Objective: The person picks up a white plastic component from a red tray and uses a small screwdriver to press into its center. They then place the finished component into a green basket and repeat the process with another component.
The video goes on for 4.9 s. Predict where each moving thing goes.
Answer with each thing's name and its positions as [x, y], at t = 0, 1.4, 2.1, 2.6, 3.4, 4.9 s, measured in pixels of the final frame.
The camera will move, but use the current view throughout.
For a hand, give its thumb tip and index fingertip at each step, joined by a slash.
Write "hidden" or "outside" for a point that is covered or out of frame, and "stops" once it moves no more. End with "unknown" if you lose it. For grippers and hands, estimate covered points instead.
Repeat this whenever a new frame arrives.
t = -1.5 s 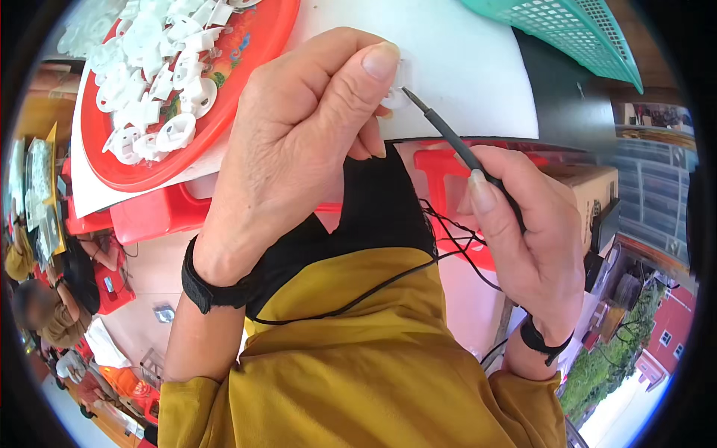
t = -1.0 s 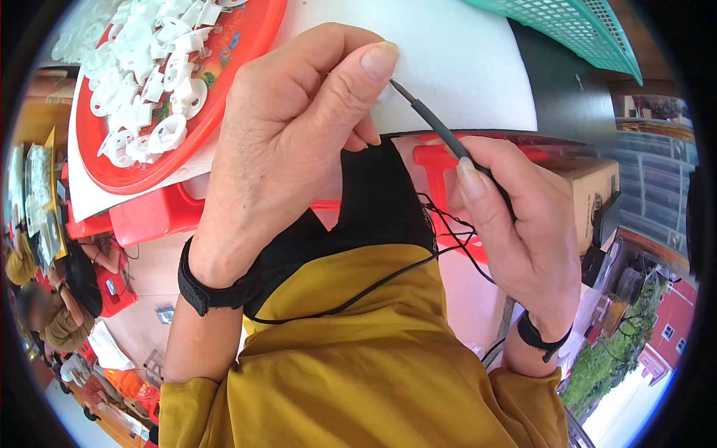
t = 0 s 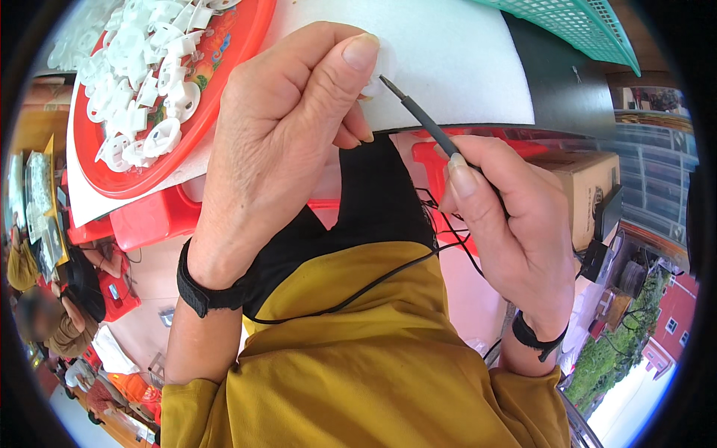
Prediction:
small dark gray screwdriver: [451, 151] [444, 153] [419, 141] [460, 135] [426, 142] [428, 98]
round white plastic component: hidden [361, 68] [356, 75] [353, 70] [343, 66] [356, 60]
right hand: [461, 171]/[447, 150] [458, 178]/[445, 158] [431, 168]/[444, 173] [464, 160]/[468, 165] [433, 167]/[431, 155] [367, 125]/[383, 32]

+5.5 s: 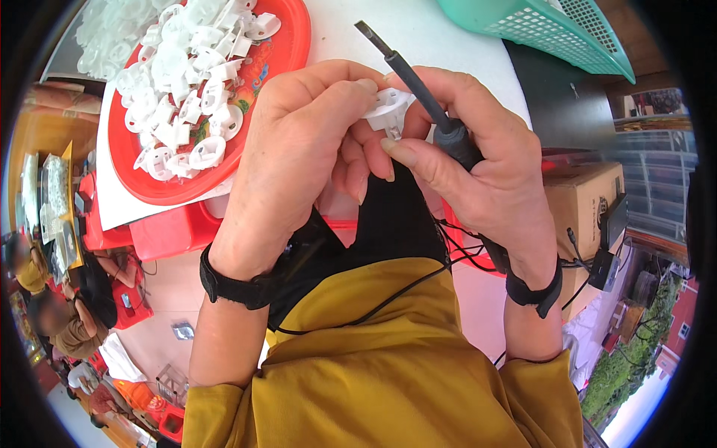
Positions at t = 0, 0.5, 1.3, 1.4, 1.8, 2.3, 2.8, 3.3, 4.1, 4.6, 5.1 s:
small dark gray screwdriver: [445, 125] [445, 133] [474, 113] [475, 112] [470, 123] hidden outside [265, 18] [238, 7] outside [424, 79]
round white plastic component: [388, 109] [396, 113] [403, 109] [402, 110] [408, 113] hidden hidden hidden hidden hidden hidden
round white plastic component: hidden hidden hidden hidden hidden hidden hidden hidden hidden [269, 24] [369, 111]
left hand: [365, 81]/[393, 101] [376, 89]/[396, 105] [378, 97]/[390, 88] [376, 98]/[390, 89] [381, 103]/[390, 82] outside unknown
right hand: [396, 146]/[394, 78] [397, 148]/[399, 94] [430, 114]/[432, 121] [430, 115]/[433, 122] [429, 130]/[444, 134] unknown

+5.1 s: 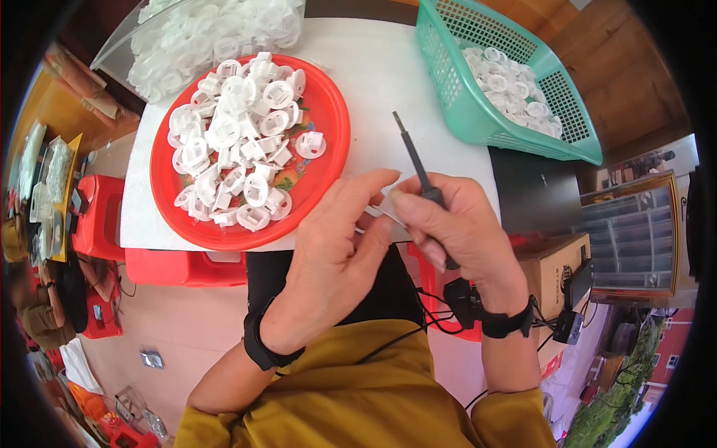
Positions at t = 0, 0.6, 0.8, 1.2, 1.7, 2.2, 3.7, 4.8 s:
small dark gray screwdriver: [429, 192] [462, 195] [466, 192] [470, 200] [458, 212] [447, 215] [432, 230] [426, 215]
round white plastic component: [389, 209] [403, 203] [410, 202] [406, 209] [407, 206] [401, 208] [390, 211] [385, 201]
left hand: [380, 221]/[390, 176] [387, 199]/[399, 182] [391, 203]/[406, 182] [396, 219]/[401, 186] [399, 229]/[397, 185] [391, 229]/[392, 190] [371, 222]/[383, 187] [374, 214]/[388, 192]
right hand: [398, 193]/[396, 208] [422, 197]/[424, 199] [430, 192]/[427, 196] [433, 203]/[430, 202] [418, 221]/[417, 210] [410, 223]/[410, 213] [405, 228]/[412, 221] [401, 217]/[406, 210]

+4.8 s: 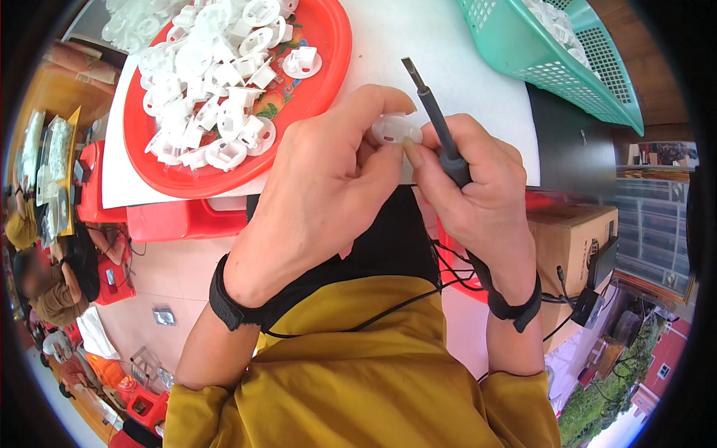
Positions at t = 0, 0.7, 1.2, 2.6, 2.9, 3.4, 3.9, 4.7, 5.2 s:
small dark gray screwdriver: [450, 153] [450, 156] [449, 158] [455, 159] [457, 161] [461, 159] [481, 154] [474, 215] [469, 221]
round white plastic component: [395, 132] [397, 136] [400, 138] [398, 138] [399, 139] [401, 137] [407, 138] [410, 131] [414, 133]
left hand: [381, 149]/[400, 121] [376, 144]/[399, 122] [377, 142]/[397, 119] [388, 149]/[411, 132] [390, 147]/[415, 127] [382, 150]/[408, 121] [393, 143]/[412, 115] [400, 138]/[415, 110] [401, 128]/[418, 110]
right hand: [417, 155]/[423, 145] [415, 156]/[422, 150] [418, 158]/[425, 152] [420, 161]/[425, 153] [417, 153]/[429, 155] [417, 152]/[427, 154] [430, 153]/[439, 150] [466, 232]/[468, 196] [476, 221]/[450, 211]

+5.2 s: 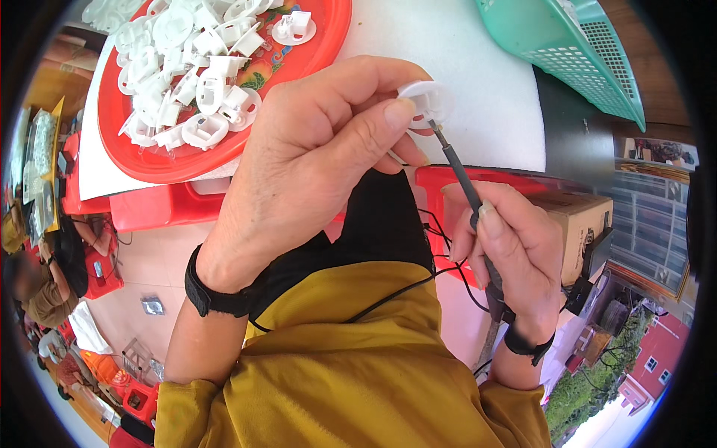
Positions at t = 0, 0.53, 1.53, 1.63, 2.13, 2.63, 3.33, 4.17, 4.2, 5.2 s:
small dark gray screwdriver: [476, 206] [476, 208] [475, 220] [471, 216] [468, 209] [461, 206] [465, 201] [466, 210] [465, 209] [456, 188]
round white plastic component: [422, 106] [425, 106] [418, 106] [418, 108] [416, 108] [408, 104] [423, 102] [416, 101] [415, 100] [406, 103]
left hand: [410, 99]/[425, 82] [402, 88]/[422, 84] [408, 92]/[424, 87] [407, 94]/[422, 86] [413, 94]/[426, 86] [405, 94]/[420, 82] [415, 93]/[427, 104] [401, 91]/[416, 86] stops
right hand: [486, 207]/[455, 195] [484, 207]/[451, 194] [479, 225]/[448, 208] [480, 219]/[450, 206] [475, 207]/[445, 195] [468, 201]/[435, 195] [469, 205]/[439, 186] [471, 215]/[444, 206] [474, 212]/[442, 202] [451, 196]/[450, 164]

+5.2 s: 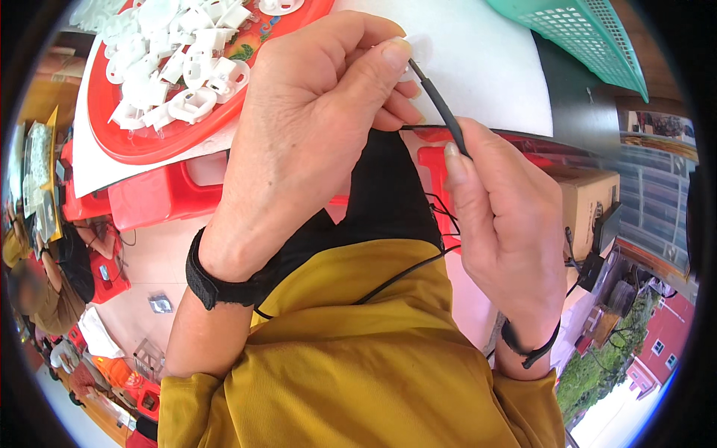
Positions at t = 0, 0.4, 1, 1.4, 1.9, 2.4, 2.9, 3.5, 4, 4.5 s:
small dark gray screwdriver: [462, 149] [447, 139] [434, 138] [421, 133] [435, 142] [430, 150] [460, 155] [462, 155] [460, 154] [456, 148]
left hand: [410, 41]/[413, 43] [420, 50]/[415, 47] [412, 58]/[404, 52] [420, 54]/[410, 52] [391, 49]/[397, 47] [388, 44]/[397, 45] [390, 42]/[400, 47] [392, 45]/[402, 47] [387, 48]/[401, 43] [388, 50]/[402, 44]
right hand: [457, 158]/[453, 124] [456, 177]/[451, 131] [427, 180]/[432, 133] [423, 183]/[435, 132] [438, 188]/[444, 140] [441, 200]/[445, 149] [460, 190]/[464, 142] [462, 183]/[465, 139] [459, 180]/[462, 135] [456, 176]/[457, 132]

